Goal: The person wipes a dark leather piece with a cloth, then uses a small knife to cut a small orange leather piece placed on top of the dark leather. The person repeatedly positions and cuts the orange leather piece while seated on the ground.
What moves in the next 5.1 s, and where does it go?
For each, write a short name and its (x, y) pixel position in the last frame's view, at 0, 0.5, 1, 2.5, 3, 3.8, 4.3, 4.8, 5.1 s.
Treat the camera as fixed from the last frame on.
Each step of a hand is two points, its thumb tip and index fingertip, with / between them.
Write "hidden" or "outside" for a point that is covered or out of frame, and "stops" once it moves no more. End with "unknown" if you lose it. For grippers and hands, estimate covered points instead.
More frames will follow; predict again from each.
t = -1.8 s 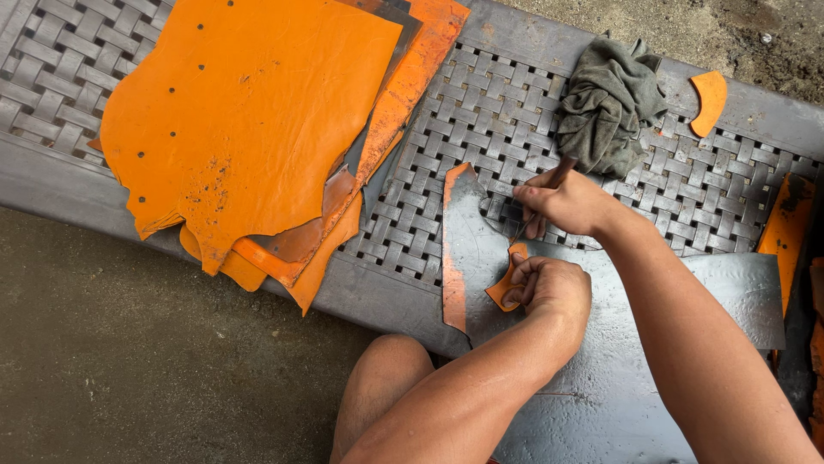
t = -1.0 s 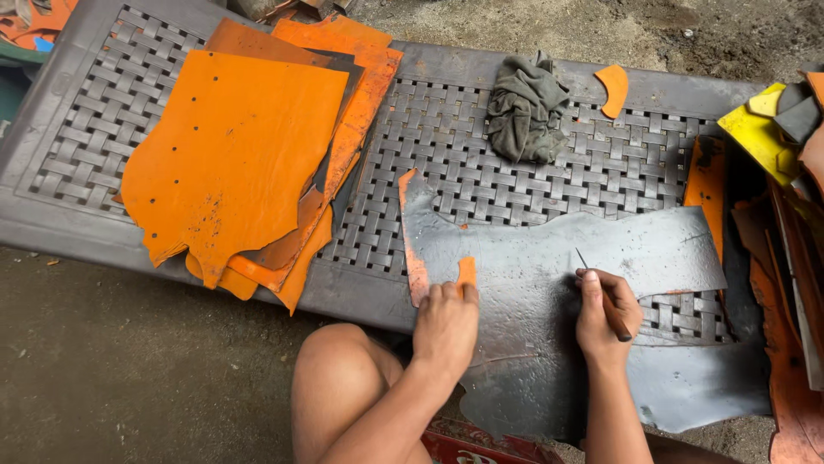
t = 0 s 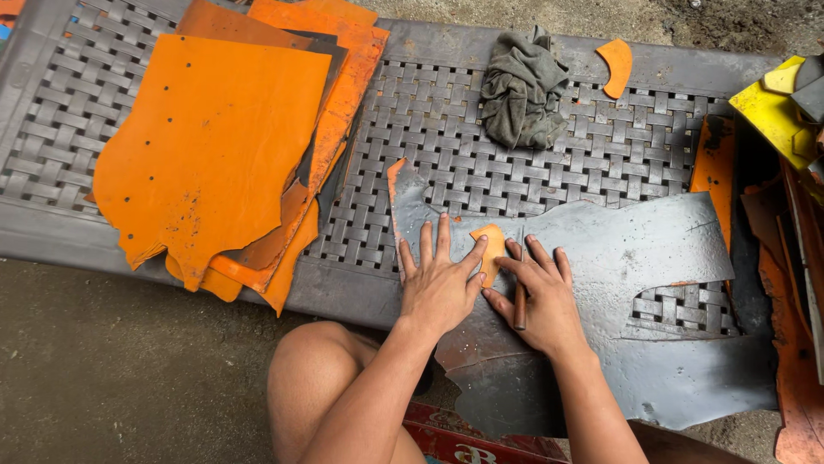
wooden-handled awl-like knife: (520, 290) (512, 288) (510, 284) (513, 283) (512, 283) (507, 284) (555, 197) (553, 200) (547, 241)
left hand: (482, 276)/(484, 240) (481, 266)/(484, 235) (478, 264)/(483, 234) (464, 259)/(482, 231) (447, 262)/(483, 231) (472, 267)/(480, 236) (465, 266)/(483, 241) stops
right hand: (489, 295)/(500, 259) (481, 282)/(493, 255) (479, 281)/(492, 254) (482, 280)/(491, 256) (479, 279)/(491, 256) (481, 285)/(492, 258) (525, 185)/(519, 207) (522, 187)/(517, 208) (518, 218)/(515, 234)

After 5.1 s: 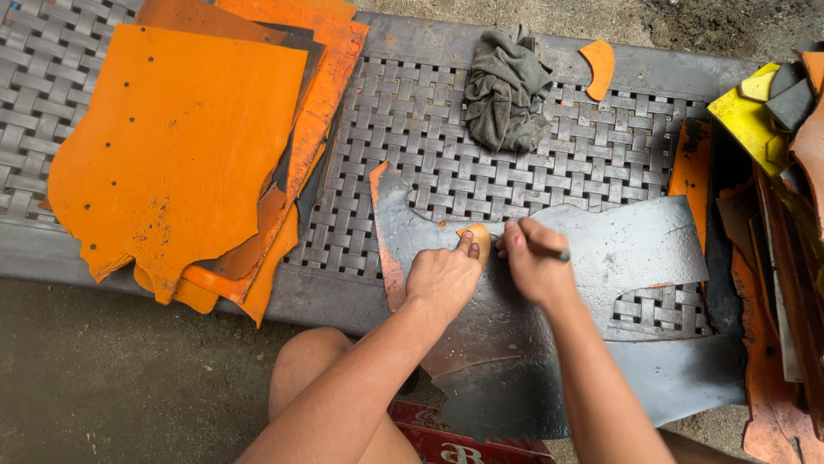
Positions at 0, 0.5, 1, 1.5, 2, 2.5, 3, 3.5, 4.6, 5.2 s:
wooden-handled awl-like knife: (538, 249) (524, 351) (467, 344) (474, 335) (593, 233) (457, 203) (462, 204) (431, 200) (607, 175) (604, 306)
small curved orange leather template: (478, 245) (484, 249) (478, 243) (473, 238) (467, 233) (460, 266) (464, 265) (467, 261) (467, 254) (463, 298)
left hand: (457, 268)/(470, 246) (466, 262)/(463, 264) (476, 256)/(476, 257) (477, 257)/(477, 263) (492, 260)/(492, 261) (503, 266)/(500, 265) (502, 268)/(496, 264) (498, 267)/(491, 259) (491, 264)/(484, 247) (430, 324)/(444, 281)
right hand: (509, 225)/(506, 242) (501, 315)/(497, 311) (458, 319)/(464, 299) (461, 315)/(470, 308) (558, 201)/(534, 200) (428, 224)/(447, 240) (436, 229)/(451, 242) (412, 213)/(426, 216) (559, 166)/(562, 188) (592, 282)/(590, 283)

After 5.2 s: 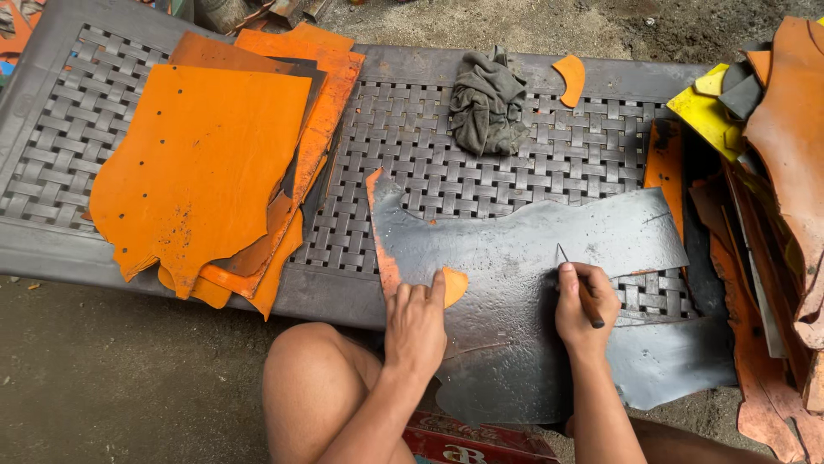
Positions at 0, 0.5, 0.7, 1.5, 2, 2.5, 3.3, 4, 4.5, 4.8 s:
wooden-handled awl-like knife: (581, 289) (571, 291) (504, 301) (514, 286) stops
small curved orange leather template: (452, 286) (455, 285) (458, 281) (493, 255) (491, 247) stops
left hand: (422, 310)/(434, 271) (440, 286)/(444, 265) (463, 309)/(444, 275) (486, 277)/(486, 250) (484, 267)/(485, 242) (481, 266)/(485, 243) (480, 262)/(485, 241) (477, 262)/(485, 242) (460, 258)/(484, 242) (459, 259)/(485, 243)
right hand: (568, 266)/(568, 269) (555, 268)/(559, 262) (487, 280)/(479, 269) (485, 288)/(495, 264) (482, 278)/(495, 260) (483, 277)/(494, 261) unknown

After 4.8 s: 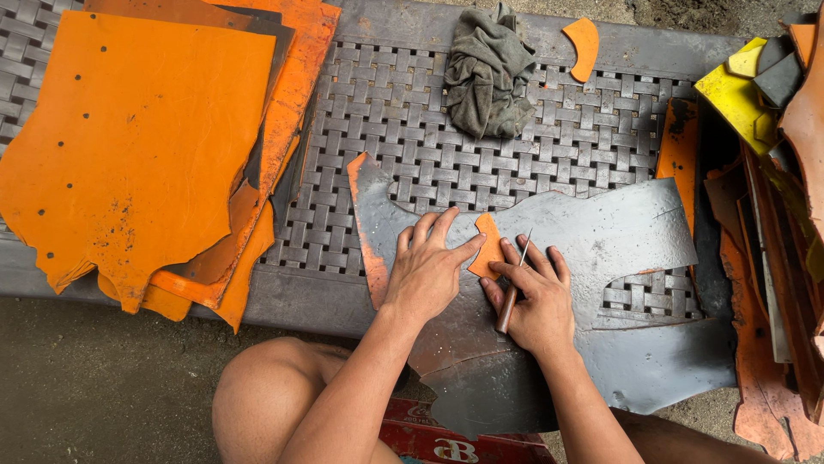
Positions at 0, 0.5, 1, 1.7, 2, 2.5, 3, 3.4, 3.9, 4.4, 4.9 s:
wooden-handled awl-like knife: (511, 291) (510, 292) (580, 239) (554, 218) (554, 221) (523, 305) (571, 335) (549, 337) (497, 333) (636, 320) (488, 211)
small curved orange leather template: (488, 246) (487, 244) (492, 245) (491, 243) (493, 242) (491, 243) (490, 244) (498, 243) (495, 263) (485, 223) (487, 264)
left hand: (453, 262)/(482, 244) (472, 268)/(480, 242) (468, 261)/(475, 246) (474, 261)/(469, 261) (473, 260)/(471, 255) (472, 264)/(468, 264) (471, 266)/(471, 260) (483, 251)/(478, 253) (480, 265)/(479, 251) (496, 254)/(496, 260) (505, 267)/(503, 276)
right hand: (481, 284)/(493, 268) (481, 284)/(492, 266) (581, 210)/(534, 222) (529, 199)/(515, 212) (527, 202)/(512, 216) (512, 279)/(515, 289) (559, 306)/(534, 313) (532, 316)/(517, 310) (481, 310)/(480, 295) (619, 273)/(609, 285) (466, 227)/(473, 243)

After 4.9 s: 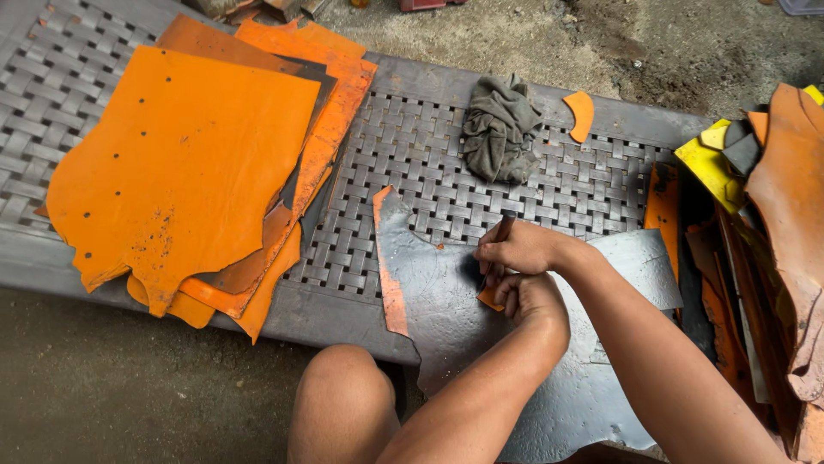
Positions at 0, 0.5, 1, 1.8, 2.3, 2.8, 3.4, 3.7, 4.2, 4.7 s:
wooden-handled awl-like knife: (500, 241) (499, 241) (469, 231) (498, 211) (617, 231) (606, 379) (579, 407) (584, 402) (583, 388) (549, 334)
small curved orange leather template: (492, 293) (491, 291) (492, 288) (494, 281) (491, 281) (487, 316) (477, 332) (505, 343) (514, 328) (520, 291)
dark leather sheet: (521, 326) (521, 326) (521, 326) (521, 326) (521, 326) (521, 326) (519, 354) (525, 356) (538, 353) (524, 350)
left hand: (508, 296)/(505, 305) (503, 287)/(495, 288) (511, 308)/(503, 297) (510, 300)/(500, 285) (507, 299)/(498, 271) (483, 358)/(485, 325) (456, 350)/(450, 322) (491, 327)/(495, 323) (510, 359)/(501, 309) (522, 318)/(516, 283)
right hand: (480, 253)/(484, 269) (476, 254)/(484, 273) (462, 237)/(473, 236) (481, 218)/(489, 235) (598, 215)/(581, 230) (594, 358)/(608, 350) (569, 392)/(575, 378) (572, 398)/(577, 384) (564, 362)/(570, 339) (516, 333)/(530, 295)

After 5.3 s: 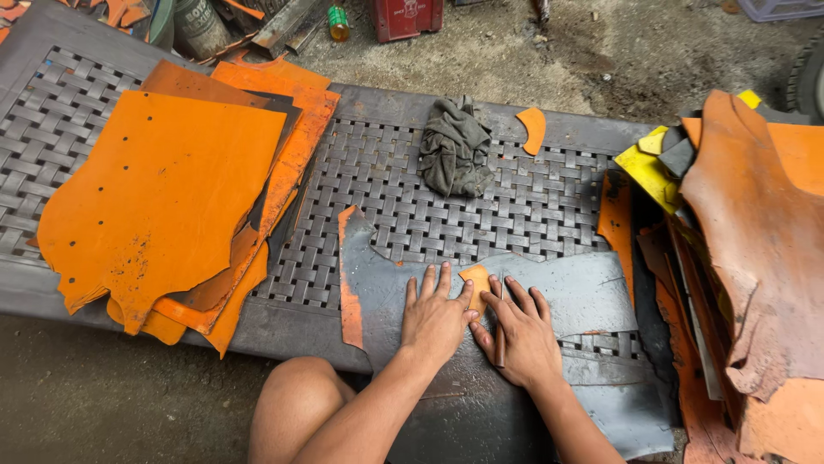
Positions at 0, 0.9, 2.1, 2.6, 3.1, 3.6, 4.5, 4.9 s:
wooden-handled awl-like knife: (500, 329) (499, 328) (501, 326) (503, 325) (502, 325) (501, 325) (542, 253) (531, 240)
left hand: (476, 313)/(471, 284) (469, 313)/(472, 280) (471, 310)/(473, 280) (451, 294)/(471, 284) (453, 295)/(470, 284) (457, 296)/(470, 282) (463, 301)/(475, 284) (462, 303)/(474, 284)
right hand: (475, 325)/(486, 293) (473, 322)/(485, 292) (473, 320)/(486, 289) (473, 322)/(484, 291) (471, 322)/(482, 292) (470, 322)/(482, 291) (523, 235)/(509, 250) (508, 227)/(501, 251)

